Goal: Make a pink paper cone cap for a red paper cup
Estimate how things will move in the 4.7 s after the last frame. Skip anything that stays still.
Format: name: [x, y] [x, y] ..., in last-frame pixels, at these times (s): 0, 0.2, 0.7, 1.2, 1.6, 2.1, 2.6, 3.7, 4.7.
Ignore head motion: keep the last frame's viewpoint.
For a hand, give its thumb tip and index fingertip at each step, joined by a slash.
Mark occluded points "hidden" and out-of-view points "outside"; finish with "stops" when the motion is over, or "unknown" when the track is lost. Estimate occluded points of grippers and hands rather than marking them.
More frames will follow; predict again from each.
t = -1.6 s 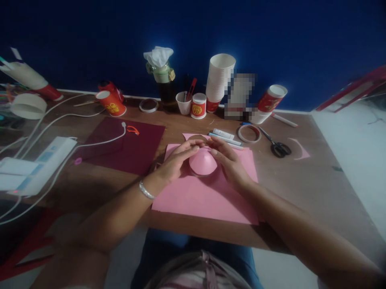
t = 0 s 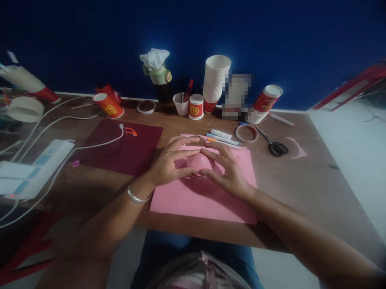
red paper cup with pink cone cap: [199, 165] [198, 164] [198, 164] [198, 165] [197, 164] [199, 166] [201, 167] [174, 122] [169, 117]
left hand: [199, 171]/[203, 152] [200, 172]/[202, 152] [201, 174]/[202, 153] [201, 174]/[202, 153] [204, 174]/[201, 153] [193, 169]/[192, 134] [200, 183]/[201, 151] [183, 135]/[177, 125] [179, 129]/[173, 116]
right hand: [200, 171]/[198, 150] [200, 171]/[198, 150] [202, 169]/[199, 148] [203, 170]/[199, 149] [203, 170]/[199, 150] [218, 159]/[214, 141] [216, 155]/[213, 142] [211, 159]/[208, 145] [209, 162]/[204, 153]

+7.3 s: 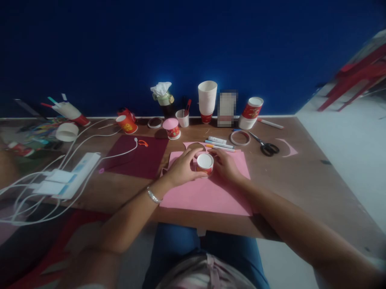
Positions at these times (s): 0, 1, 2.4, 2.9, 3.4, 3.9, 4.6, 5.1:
short red paper cup with yellow logo: [204, 165] [209, 153] [206, 150] [204, 146] stops
roll of tape: [240, 138] [240, 138] [240, 138] [238, 137] [238, 141] [235, 138] [193, 175] [195, 179]
left hand: [205, 174]/[205, 151] [208, 162]/[208, 149] [186, 165]/[187, 160] [185, 163]/[187, 158] [191, 162]/[194, 158] [189, 162]/[193, 162] [176, 163]/[179, 162] [178, 186]/[181, 179]
right hand: [210, 158]/[206, 153] [213, 159]/[214, 141] [205, 160]/[207, 136] [236, 142]/[233, 142] [237, 143]/[236, 145] [237, 150]/[235, 152] [201, 184]/[198, 184] [205, 187]/[205, 189]

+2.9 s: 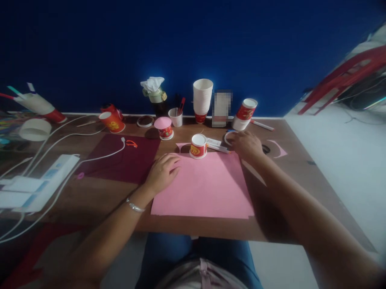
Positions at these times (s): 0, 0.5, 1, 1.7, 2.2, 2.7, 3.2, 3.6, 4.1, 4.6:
roll of tape: [233, 138] [232, 142] [232, 140] [188, 178] [191, 183] stops
left hand: [179, 165]/[182, 160] [186, 164]/[188, 159] [183, 164]/[188, 164] [169, 166]/[172, 165] [172, 190]/[174, 182] [168, 182]/[170, 179] [176, 177]/[181, 166] [179, 186]/[193, 167] [182, 192]/[193, 166] [189, 195]/[197, 170]
right hand: [230, 143]/[228, 143] [232, 144]/[230, 146] [234, 152]/[231, 154] [197, 188]/[193, 188] [201, 191]/[200, 193] [203, 192]/[197, 191] [202, 190]/[197, 169] [203, 188]/[198, 169] [207, 185]/[200, 167] [209, 176]/[206, 165]

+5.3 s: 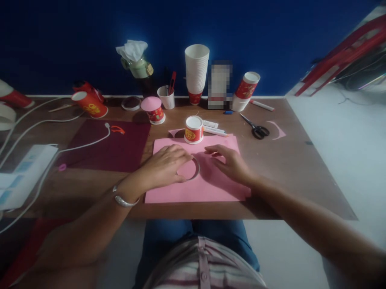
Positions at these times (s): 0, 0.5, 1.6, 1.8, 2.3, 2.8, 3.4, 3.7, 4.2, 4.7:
white marker with yellow end: [213, 132] [213, 132] [205, 155] [204, 160] [200, 172] [199, 177] [199, 158] [198, 164] [211, 152] [219, 142]
yellow marker cap: hidden hidden hidden [198, 157] [195, 177] [194, 187] [193, 151] [185, 161] [189, 154] [185, 144]
left hand: [184, 177]/[192, 160] [184, 174]/[192, 154] [176, 194]/[177, 194] [172, 185]/[174, 182] [172, 187]/[174, 183] [171, 187]/[174, 182] [166, 177]/[167, 166] [185, 165]/[188, 154] [187, 156]/[190, 156] [186, 144]/[188, 141]
right hand: [211, 157]/[205, 150] [245, 127]/[239, 126] unknown

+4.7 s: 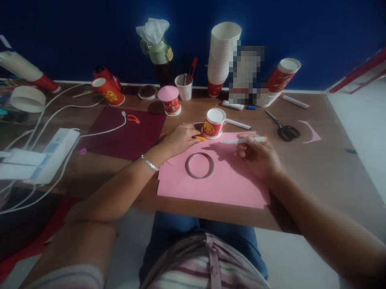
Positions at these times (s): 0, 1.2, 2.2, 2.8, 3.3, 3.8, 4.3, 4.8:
roll of tape: [200, 165] [203, 165] [204, 165] [200, 166] [202, 165] [177, 128] [201, 164] [201, 166]
white marker with yellow end: [244, 140] [221, 139] [215, 132] [237, 139] stops
left hand: [201, 139]/[203, 136] [224, 203]/[215, 162] [224, 202]/[215, 161] [185, 172]/[185, 140] [194, 178]/[210, 149] [179, 152]/[174, 113] [199, 180]/[200, 140] [199, 182]/[200, 144]
right hand: [246, 138]/[241, 138] [217, 138]/[221, 140] [216, 131]/[217, 132] [241, 136]/[239, 137] [238, 138]/[237, 139] stops

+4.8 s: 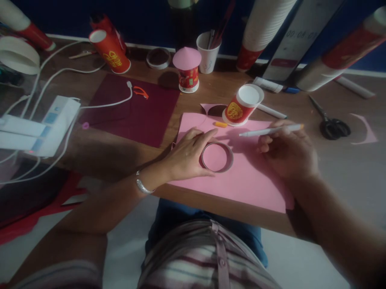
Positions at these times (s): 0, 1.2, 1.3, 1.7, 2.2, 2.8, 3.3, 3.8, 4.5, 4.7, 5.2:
white marker with yellow end: [272, 131] [271, 131] [271, 131] [272, 131] [270, 131] [246, 128] [199, 130] [199, 133] [235, 126] [246, 131] [259, 157]
left hand: [212, 174]/[221, 131] [209, 169]/[217, 132] [209, 169]/[217, 133] [211, 169]/[218, 133] [234, 208]/[240, 164] [234, 206]/[237, 161] [234, 211]/[238, 162] [233, 210]/[237, 162] [231, 211]/[236, 161] [232, 209]/[232, 161] [230, 202]/[233, 161]
right hand: [277, 128]/[274, 130] [281, 128]/[274, 128] [281, 129]/[273, 128] [278, 128]/[273, 128] [278, 129]/[275, 128] [248, 122]/[244, 128] [188, 121]/[206, 130] [187, 130]/[200, 136] [229, 120]/[235, 134] [243, 126]/[243, 134] [257, 159]/[252, 157]

